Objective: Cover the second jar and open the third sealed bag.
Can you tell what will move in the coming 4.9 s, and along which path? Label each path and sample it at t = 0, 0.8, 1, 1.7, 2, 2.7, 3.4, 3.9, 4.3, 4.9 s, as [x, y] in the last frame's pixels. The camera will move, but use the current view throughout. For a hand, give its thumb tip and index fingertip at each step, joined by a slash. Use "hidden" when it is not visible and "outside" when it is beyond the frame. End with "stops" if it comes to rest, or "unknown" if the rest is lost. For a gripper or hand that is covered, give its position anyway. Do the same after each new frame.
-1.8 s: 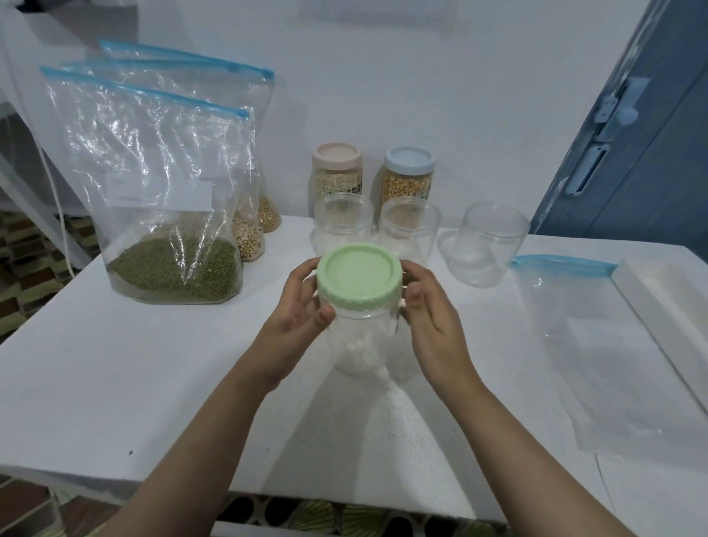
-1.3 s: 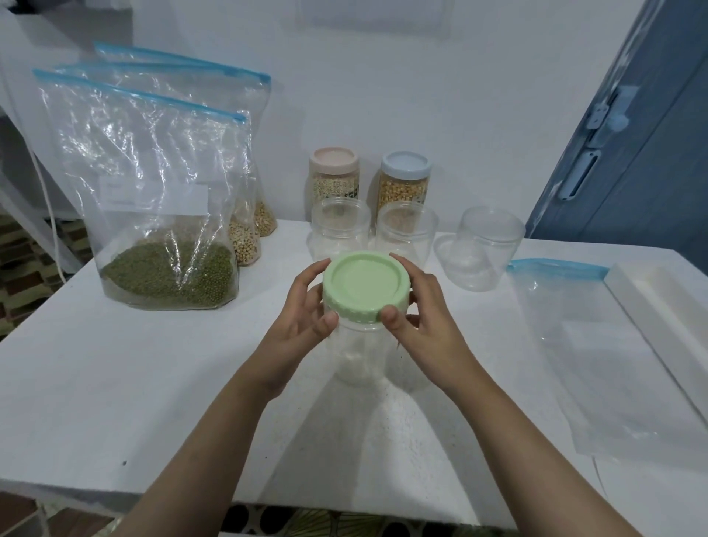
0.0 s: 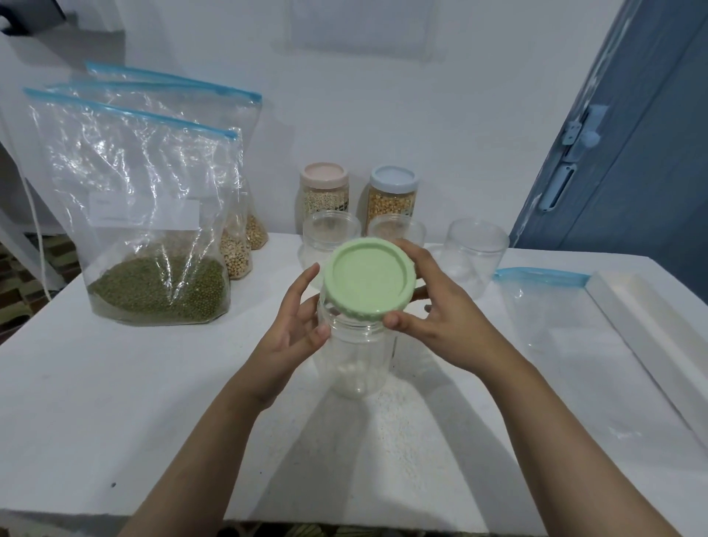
green jar lid: [370, 277] [457, 333] stops
tall clear plastic jar: [356, 349] [410, 307] [398, 308] stops
zip bag of green grains: [146, 213] [146, 213] [146, 213] [146, 213] [135, 217] [140, 226] [258, 288] [254, 306] [258, 305] [269, 290]
left hand: [342, 329]/[322, 266] [396, 292]/[366, 254] [374, 288]/[364, 247] [79, 176]/[53, 143] [82, 188]/[42, 160] [75, 188]/[44, 149] [196, 249]/[151, 202] [308, 181]/[310, 139] [329, 148]/[333, 141] [237, 166]/[240, 162]
right hand: [373, 313]/[388, 240] [470, 335]/[490, 310] [498, 304]/[494, 281] [217, 165]/[215, 154] [196, 185]/[224, 174] [215, 197]/[222, 148] [338, 236]/[377, 180] [348, 187]/[354, 136] [350, 174]/[348, 140] [389, 175]/[384, 151]

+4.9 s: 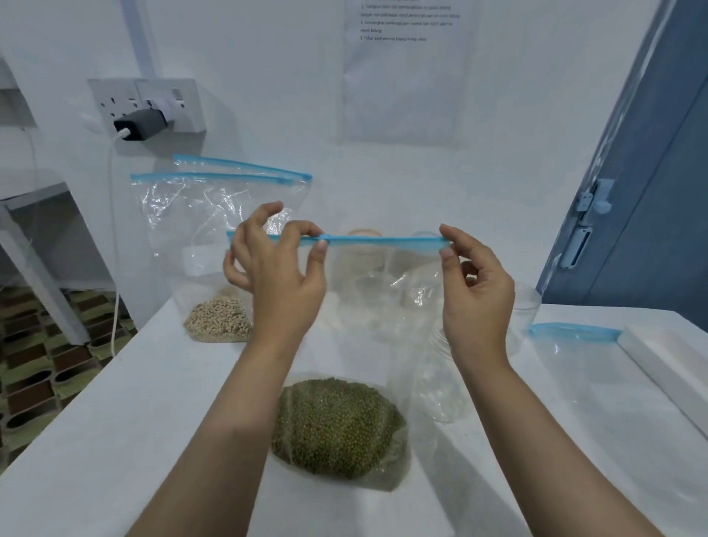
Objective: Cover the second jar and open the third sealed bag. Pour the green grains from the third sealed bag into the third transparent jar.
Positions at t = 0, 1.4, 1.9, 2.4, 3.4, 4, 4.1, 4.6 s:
zip bag of green grains: [348, 349] [282, 326] [284, 337] [282, 322] [303, 329] [316, 322] [319, 324] [331, 339]
left hand: [321, 243]/[322, 239] [265, 209]/[271, 185] [242, 290]/[242, 260] [219, 290]/[226, 280] [226, 317]/[201, 313] [232, 292]/[209, 278] [228, 297]/[211, 282] [226, 308]/[214, 289]
right hand: [449, 249]/[444, 230] [361, 284]/[353, 250] [336, 263]/[309, 222] [333, 232]/[302, 186] [371, 260]/[350, 212] [393, 261]/[383, 212] [402, 266]/[392, 217] [405, 277]/[416, 235]

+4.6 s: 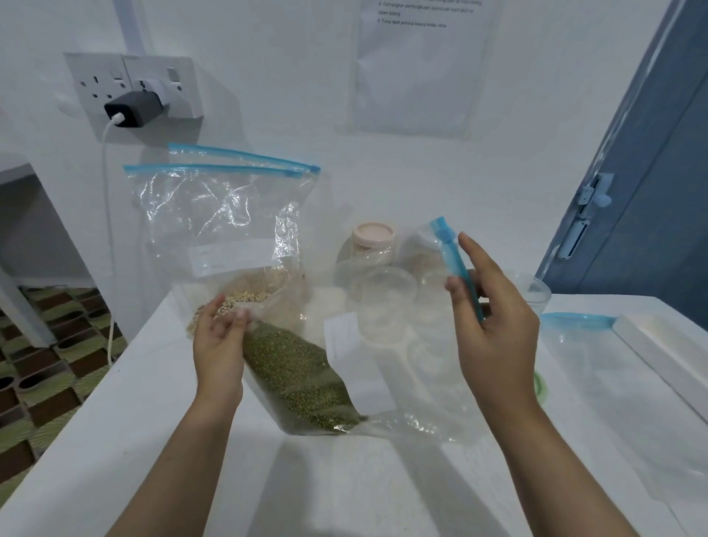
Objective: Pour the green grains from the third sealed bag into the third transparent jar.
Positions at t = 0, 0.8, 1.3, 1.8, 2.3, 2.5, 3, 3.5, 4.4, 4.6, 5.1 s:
zip bag of green grains: [367, 343] [371, 338] [388, 269] [398, 230] [404, 228] [402, 222] [412, 208] [419, 203] [433, 203] [432, 203] [437, 200]
left hand: [244, 312]/[227, 292] [252, 277]/[241, 259] [263, 187]/[251, 173] [268, 128]/[245, 112] [294, 113]/[263, 86] [293, 107]/[259, 81] [304, 85]/[265, 50] [313, 75]/[274, 33] [333, 62]/[299, 14] [335, 60]/[299, 13] [347, 49]/outside
right hand: [455, 280]/[466, 237] [477, 270]/[473, 230] [524, 185]/[516, 147] [538, 148]/[537, 113] [547, 166]/[554, 131] [537, 168]/[553, 130] [558, 166]/[583, 124] [575, 171]/[605, 128] [588, 183]/[622, 139] [584, 181]/[615, 141] [581, 186]/[606, 152]

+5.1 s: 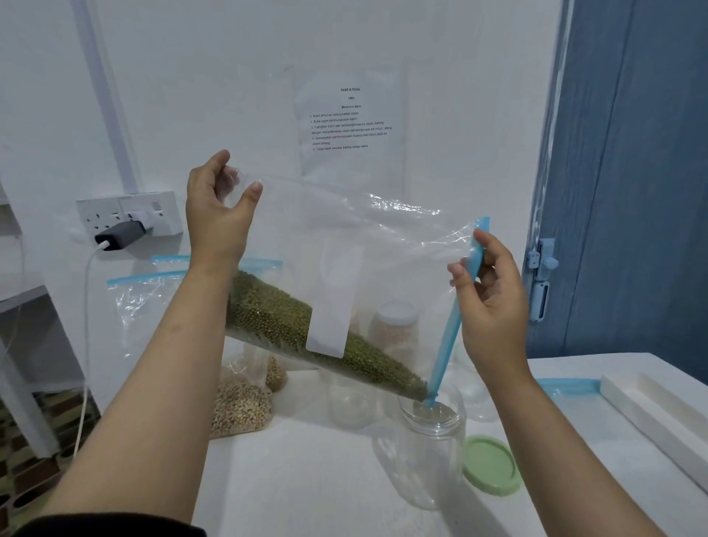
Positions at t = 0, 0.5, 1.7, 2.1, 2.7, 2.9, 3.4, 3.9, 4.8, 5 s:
left hand: [256, 184]/[227, 155] [259, 180]/[230, 152] [252, 170]/[221, 138] [256, 168]/[226, 136] [261, 169]/[231, 137] [262, 170]/[233, 138] [265, 173]/[236, 140] stops

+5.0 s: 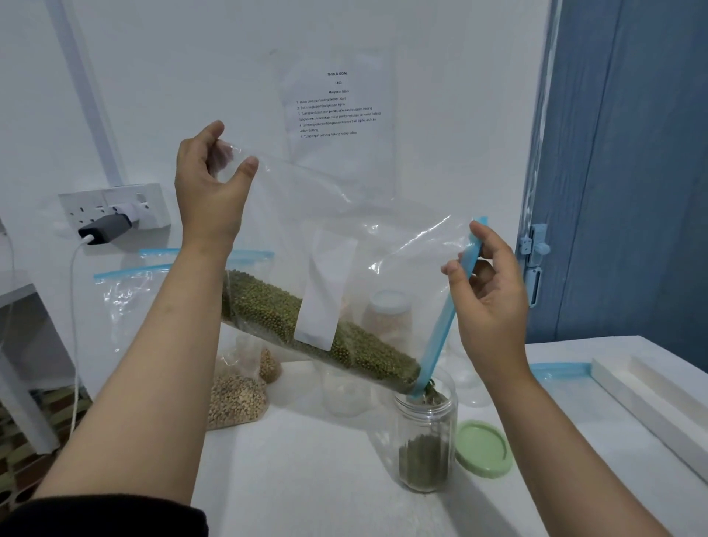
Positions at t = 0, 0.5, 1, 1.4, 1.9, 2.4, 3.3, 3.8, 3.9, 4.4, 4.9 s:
left hand: [251, 157]/[219, 126] [255, 157]/[222, 127] [254, 158]/[224, 126] [256, 157]/[226, 125] [256, 157]/[226, 125] [259, 156]/[231, 123] [261, 155]/[233, 122] [263, 155]/[235, 121] stops

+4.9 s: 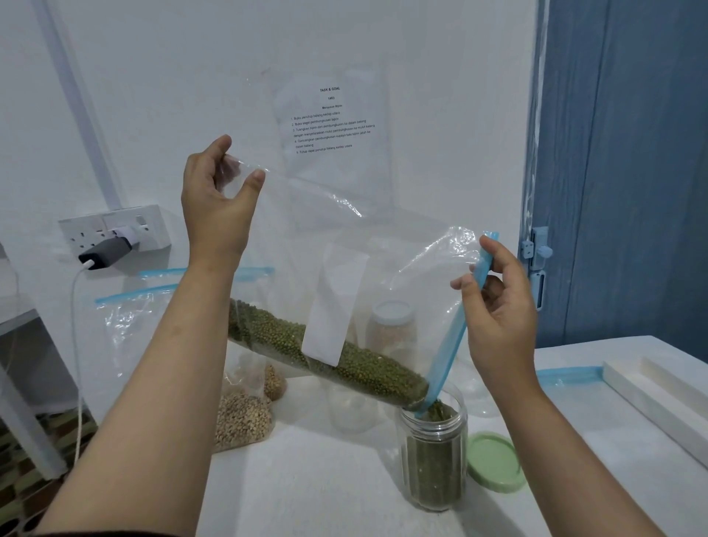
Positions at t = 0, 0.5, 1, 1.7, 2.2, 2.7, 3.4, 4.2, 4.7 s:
right hand: [467, 273]/[480, 238] [468, 274]/[482, 240] [469, 274]/[480, 240] [473, 277]/[484, 244] [475, 278]/[485, 245] [476, 279]/[486, 245] stops

